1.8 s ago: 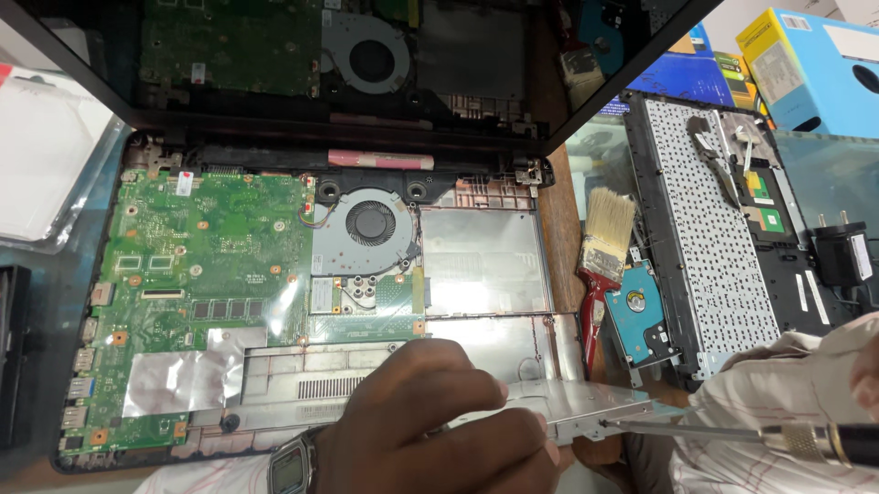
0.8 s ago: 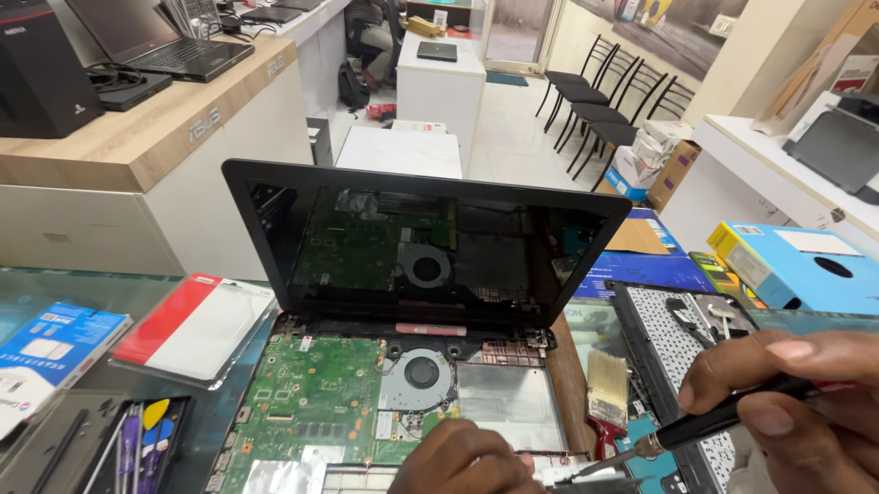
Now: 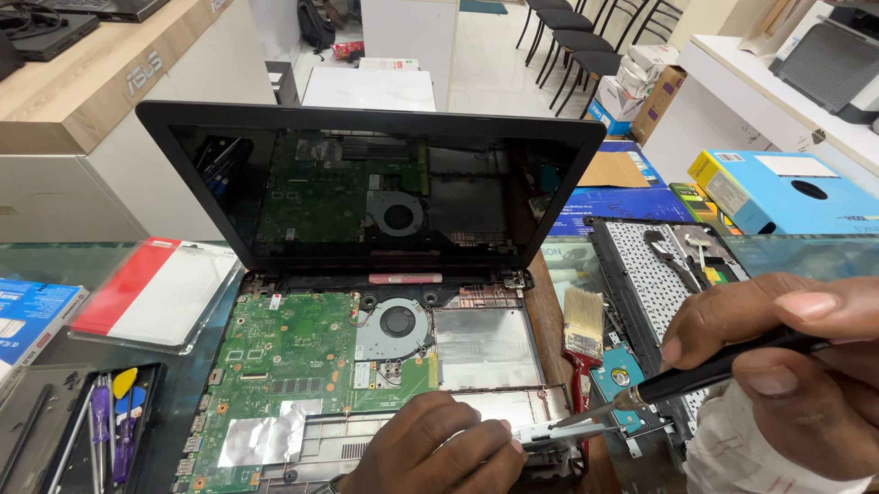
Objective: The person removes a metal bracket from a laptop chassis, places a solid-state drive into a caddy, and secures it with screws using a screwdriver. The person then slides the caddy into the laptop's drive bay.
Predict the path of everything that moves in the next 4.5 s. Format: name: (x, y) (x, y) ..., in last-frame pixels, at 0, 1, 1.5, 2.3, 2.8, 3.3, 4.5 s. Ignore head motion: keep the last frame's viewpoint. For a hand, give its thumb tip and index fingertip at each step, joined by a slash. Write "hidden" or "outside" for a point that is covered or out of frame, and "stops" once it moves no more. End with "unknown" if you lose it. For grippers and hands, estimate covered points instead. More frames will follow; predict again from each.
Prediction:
black and red screwdriver: (680, 381) (670, 385) (674, 395) (679, 400) (673, 402) (670, 405) (668, 428)
left hand: (522, 458)/(518, 450) (519, 461)/(521, 420) (518, 461)/(520, 437) (525, 468)/(526, 450) (518, 474)/(522, 461) (517, 475)/(516, 461) (508, 479)/(516, 457)
right hand: (772, 349)/(797, 274) (753, 370)/(701, 347) (770, 386)/(706, 357) (770, 389)/(710, 360) (764, 390)/(704, 362) (759, 391)/(699, 364) (619, 403)/(586, 381)

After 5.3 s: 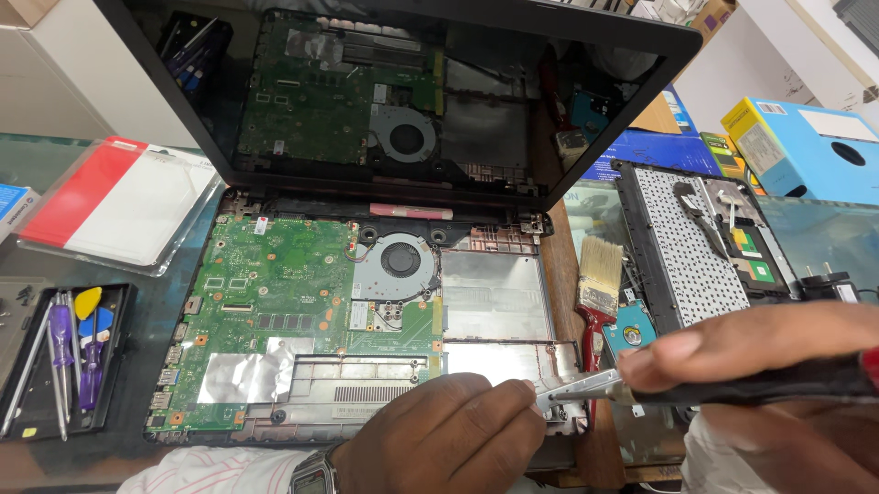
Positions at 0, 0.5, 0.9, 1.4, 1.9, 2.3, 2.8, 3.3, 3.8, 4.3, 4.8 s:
black and red screwdriver: (700, 392) (690, 373) (686, 369) (680, 368) (679, 339) (678, 366) (667, 353) (690, 369) (695, 356) (699, 345) (693, 349)
left hand: (509, 444)/(527, 418) (516, 439)/(531, 420) (510, 441)/(530, 418) (524, 423)/(528, 408) (518, 419)/(526, 398) (513, 418)/(526, 399) (518, 422)/(530, 397) (528, 433)/(534, 403) (532, 439)/(540, 410) (534, 436)/(537, 407) (530, 448)/(538, 411)
right hand: (707, 396)/(693, 347) (694, 390)/(691, 325) (684, 398)/(718, 313) (698, 387)/(817, 260) (662, 358)/(789, 229) (655, 376)/(797, 249) (679, 385)/(791, 271) (700, 373)/(837, 261) (691, 352)/(876, 223) (689, 346)/(836, 218) (698, 374)/(758, 245)

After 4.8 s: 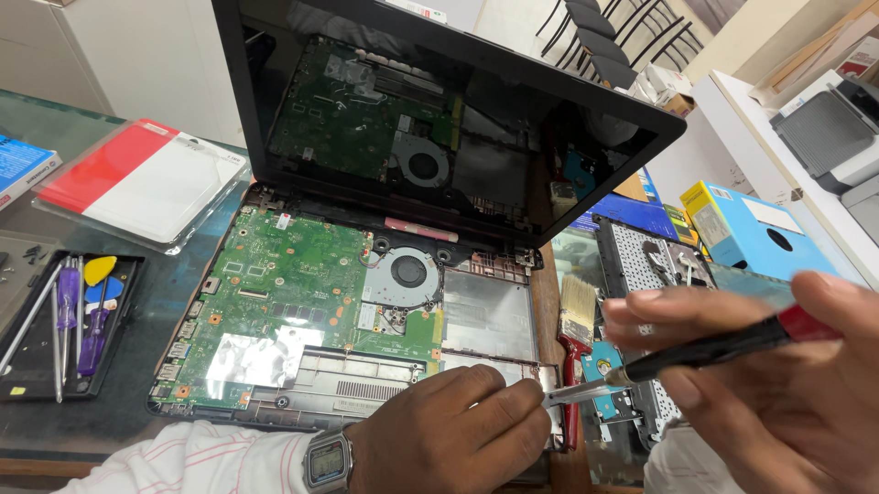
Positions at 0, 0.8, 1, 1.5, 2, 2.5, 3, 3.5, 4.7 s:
black and red screwdriver: (676, 358) (679, 372) (676, 378) (680, 381) (679, 367) (677, 366) (679, 364) (678, 368) (678, 378)
right hand: (678, 379)/(728, 280) (654, 372)/(670, 330) (674, 377)/(677, 334) (680, 378)/(659, 327) (663, 364)/(678, 322) (657, 368)/(695, 312) (660, 367)/(678, 324) (672, 372)/(711, 310) (698, 374)/(681, 340)

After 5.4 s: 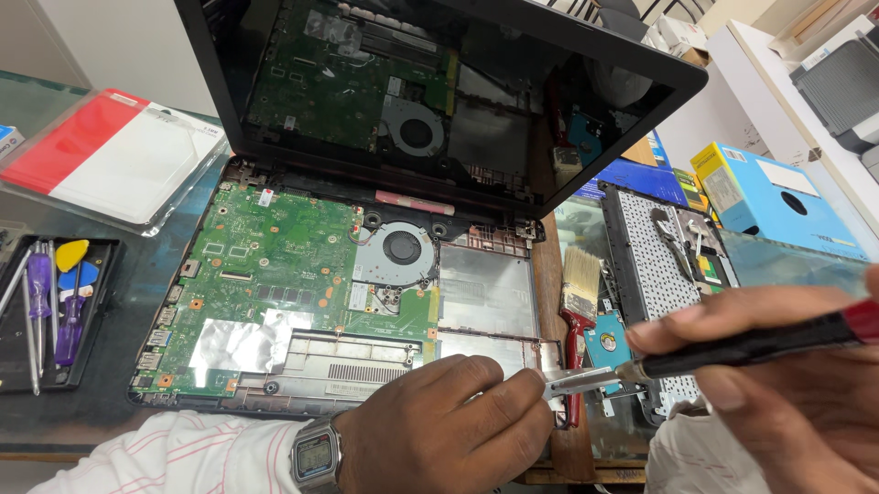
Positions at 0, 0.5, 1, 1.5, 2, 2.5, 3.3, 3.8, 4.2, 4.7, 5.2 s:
black and red screwdriver: (689, 358) (697, 195) (555, 213) (633, 213) (683, 392) (675, 404) (671, 413) stops
metal drive caddy with SSD: (555, 387) (565, 383) (552, 387) (541, 366) (547, 354) (547, 363) stops
left hand: (521, 442)/(535, 408) (525, 430)/(548, 386) (513, 435)/(534, 403) (504, 417)/(526, 394) (523, 422)/(519, 382) (528, 414)/(519, 391) (530, 431)/(519, 394) stops
right hand: (708, 368)/(714, 329) (699, 214)/(761, 155) (552, 205)/(568, 176) (662, 223)/(690, 185) (778, 413)/(762, 385) (755, 418)/(733, 386) (743, 440)/(710, 402) (753, 444)/(726, 405) (740, 440)/(709, 398) (747, 444)/(722, 402) (749, 441)/(716, 400)

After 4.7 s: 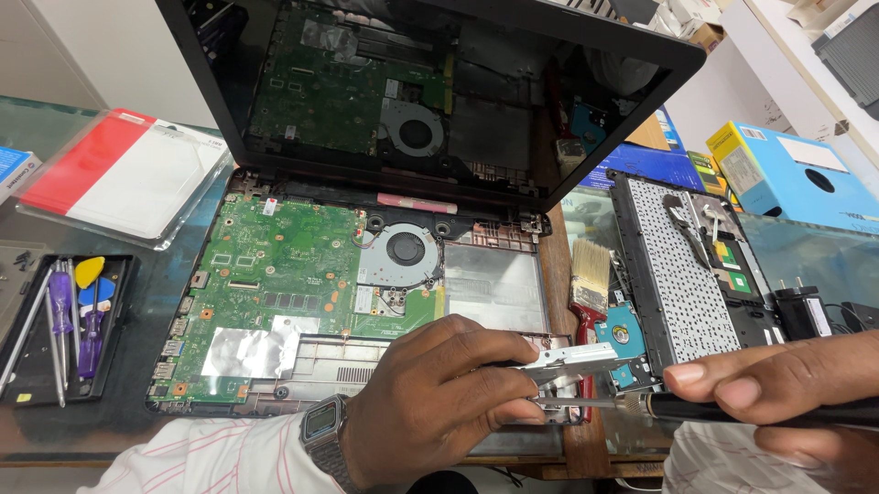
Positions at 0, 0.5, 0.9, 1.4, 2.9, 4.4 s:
black and red screwdriver: (689, 409) (689, 404) (689, 405) (689, 406) (727, 390) (707, 369)
metal drive caddy with SSD: (556, 362) (556, 362) (557, 362) (556, 363) (568, 399) (558, 396)
left hand: (538, 429)/(529, 393) (539, 430)/(529, 391) (537, 430)/(529, 388) (538, 430)/(528, 389) (517, 449)/(533, 431) (520, 441)/(536, 425)
right hand: (772, 436)/(742, 393) (775, 433)/(735, 391) (777, 441)/(742, 390) (768, 428)/(732, 387) (820, 412)/(789, 358) (676, 389)/(688, 328)

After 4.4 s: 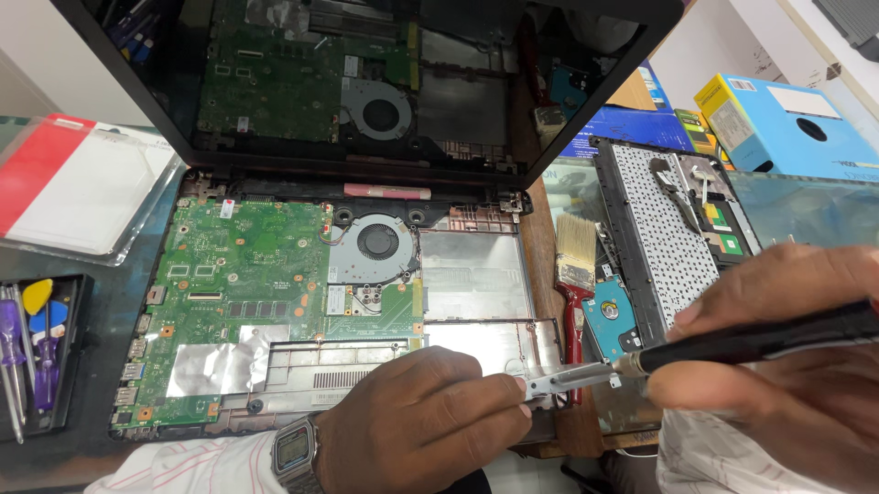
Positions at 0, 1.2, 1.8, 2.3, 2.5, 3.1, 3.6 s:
black and red screwdriver: (694, 351) (694, 399) (681, 361) (678, 404) (615, 377) (655, 368) (687, 340)
metal drive caddy with SSD: (541, 386) (541, 379) (535, 386) (520, 395) (516, 387) (514, 395) (546, 380)
left hand: (505, 435)/(519, 419) (491, 427)/(518, 404) (490, 434)/(515, 409) (477, 443)/(504, 417) (483, 430)/(500, 414) (488, 426)/(497, 413) (493, 442)/(521, 410)
right hand: (662, 374)/(673, 308) (702, 399)/(676, 364) (683, 388)/(728, 275) (699, 342)/(633, 348) (667, 372)/(634, 335) (631, 393)/(662, 298) (692, 348)/(672, 298)

